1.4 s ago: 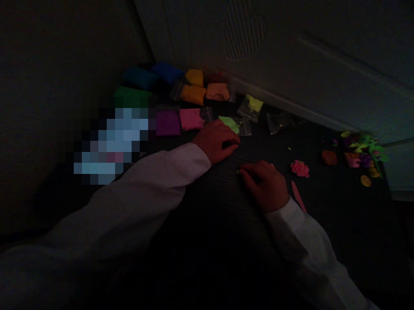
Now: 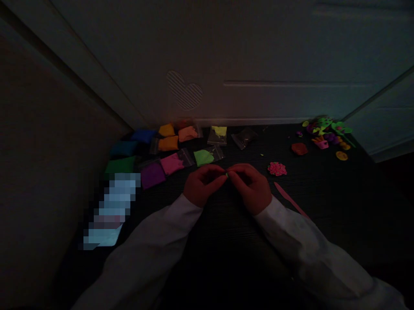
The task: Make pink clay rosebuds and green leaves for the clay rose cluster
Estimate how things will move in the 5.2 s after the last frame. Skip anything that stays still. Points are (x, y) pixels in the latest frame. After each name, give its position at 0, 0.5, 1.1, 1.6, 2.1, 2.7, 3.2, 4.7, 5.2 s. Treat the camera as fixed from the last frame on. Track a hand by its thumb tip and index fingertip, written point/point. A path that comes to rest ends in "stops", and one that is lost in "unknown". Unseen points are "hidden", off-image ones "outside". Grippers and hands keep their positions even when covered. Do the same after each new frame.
tiny green clay leaf: (227, 175) (227, 175) (226, 174) (226, 174) (226, 171) (226, 174) (227, 174) (224, 172) (239, 166)
left hand: (227, 178)/(223, 172) (226, 179)/(224, 175) (225, 178)/(223, 176) (225, 178)/(224, 177) (225, 176)/(224, 173) (222, 174)/(221, 172) (225, 178)/(224, 176) (221, 171)/(221, 168) (223, 174)/(223, 167)
right hand: (232, 175)/(228, 172) (231, 175)/(228, 174) (226, 180)/(226, 175) (230, 175)/(227, 172) (229, 176)/(227, 172) (229, 175)/(229, 175) (229, 175)/(229, 175) (226, 177)/(225, 174) (244, 167)/(242, 167)

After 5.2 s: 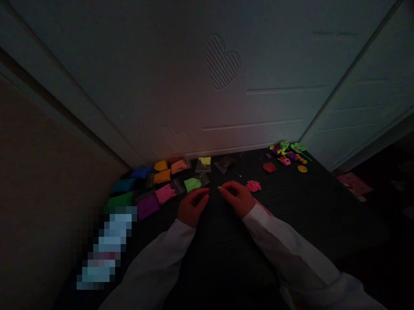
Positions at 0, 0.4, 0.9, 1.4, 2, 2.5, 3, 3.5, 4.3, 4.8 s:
pink clay rose cluster: (254, 186) (254, 186) (256, 185) (240, 155) (201, 144) (210, 141) (213, 141) (210, 141) (202, 138) (200, 138)
tiny green clay leaf: (219, 188) (276, 163) (273, 162) (268, 159) (231, 153) hidden hidden hidden hidden (215, 147)
left hand: (209, 197)/(209, 191) (246, 183)/(243, 178) (258, 188)/(255, 181) (240, 158)/(243, 148) (198, 149)/(203, 126) (206, 148)/(208, 128) (213, 150)/(209, 127) (212, 152)/(204, 127) (206, 146)/(195, 125) (202, 143)/(194, 124)
right hand: (222, 188)/(222, 189) (278, 162)/(275, 163) (274, 162)/(271, 165) (269, 162)/(268, 162) (233, 164)/(231, 162) (228, 158)/(232, 166) (228, 158)/(231, 167) (228, 162)/(222, 155) (220, 154)/(218, 151) (221, 152)/(218, 149)

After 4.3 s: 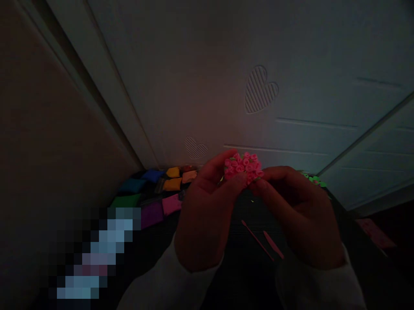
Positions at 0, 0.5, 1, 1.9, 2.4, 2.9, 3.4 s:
pink clay rose cluster: (244, 169) (242, 168) (241, 168) (242, 167) (236, 163) (241, 169) (241, 167)
tiny green clay leaf: hidden (255, 180) (254, 177) hidden hidden (245, 177) (247, 175)
thin pink sculpting stick: (257, 240) (257, 240) (257, 240) (257, 240) (257, 240) (252, 225) (374, 187)
left hand: (246, 177)/(237, 151) (242, 173)/(235, 150) (238, 169)/(233, 148) (235, 168)/(234, 147) (223, 163)/(228, 146) (230, 171)/(239, 156) (227, 171)/(234, 152)
right hand: (258, 188)/(256, 183) (260, 186)/(256, 182) (255, 184)/(254, 179) (256, 181)/(251, 177) (270, 237)/(267, 236) (257, 232)/(255, 231) (365, 179)/(359, 178)

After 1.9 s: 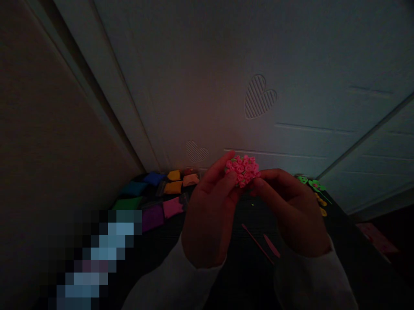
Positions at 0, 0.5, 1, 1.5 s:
thin pink sculpting stick: (258, 244) (258, 244) (255, 231) hidden
left hand: (236, 172)/(235, 152) (225, 167)/(229, 151) (232, 174)/(240, 160) (228, 175)/(235, 157)
right hand: (256, 184)/(251, 180) (270, 241)/(268, 239) (258, 236)/(255, 234) (354, 182)/(347, 181)

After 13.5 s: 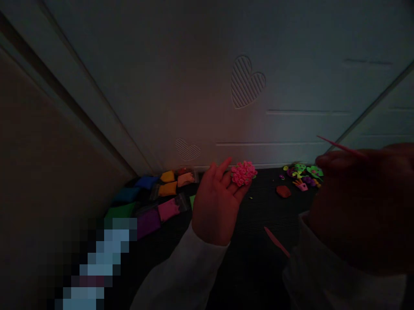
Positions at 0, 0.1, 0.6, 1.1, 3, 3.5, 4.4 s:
pink clay rose cluster: (243, 173) (244, 173) (230, 163) (220, 159) (223, 166) (250, 213) (246, 223)
thin pink sculpting stick: hidden (357, 154) (315, 195) (327, 183) (351, 182) (291, 235) (295, 235)
left hand: (216, 162)/(231, 157) (214, 162)/(232, 156) (190, 163)/(220, 149) (190, 160)/(212, 149) (223, 168)/(222, 159) (254, 216)/(249, 198) (209, 219)/(212, 219)

